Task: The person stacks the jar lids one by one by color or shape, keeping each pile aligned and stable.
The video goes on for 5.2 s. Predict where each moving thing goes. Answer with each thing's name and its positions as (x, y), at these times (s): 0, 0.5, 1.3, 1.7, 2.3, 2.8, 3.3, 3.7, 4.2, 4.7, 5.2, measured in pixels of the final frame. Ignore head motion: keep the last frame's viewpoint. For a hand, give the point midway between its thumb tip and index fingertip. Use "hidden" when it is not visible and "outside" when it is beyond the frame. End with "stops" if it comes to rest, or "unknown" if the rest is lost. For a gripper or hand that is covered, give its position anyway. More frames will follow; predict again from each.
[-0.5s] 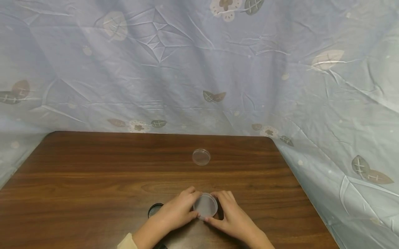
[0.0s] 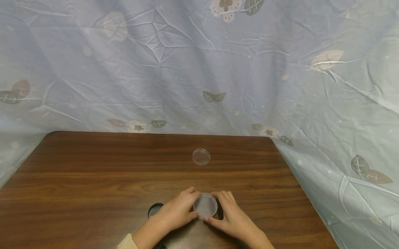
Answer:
left hand: (201, 205) (201, 205) (201, 205) (201, 204) (200, 175) (197, 159) (195, 155) (195, 155) (197, 156) (199, 156) (201, 154)
right hand: (206, 206) (206, 205) (207, 206) (207, 206) (212, 182) (213, 167) (209, 160) (205, 158) stops

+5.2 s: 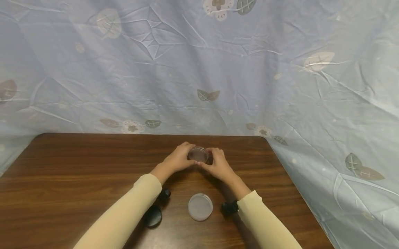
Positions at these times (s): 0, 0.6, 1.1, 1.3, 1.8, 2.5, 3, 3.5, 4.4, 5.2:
clear plastic jar lid: (199, 155) (201, 155) (204, 163) (203, 167) (203, 179) (202, 195) (202, 203) stops
left hand: (196, 154) (199, 154) (199, 161) (200, 165) (199, 178) (198, 194) (197, 201) stops
right hand: (201, 157) (204, 157) (206, 165) (206, 170) (205, 181) (205, 198) (204, 204) stops

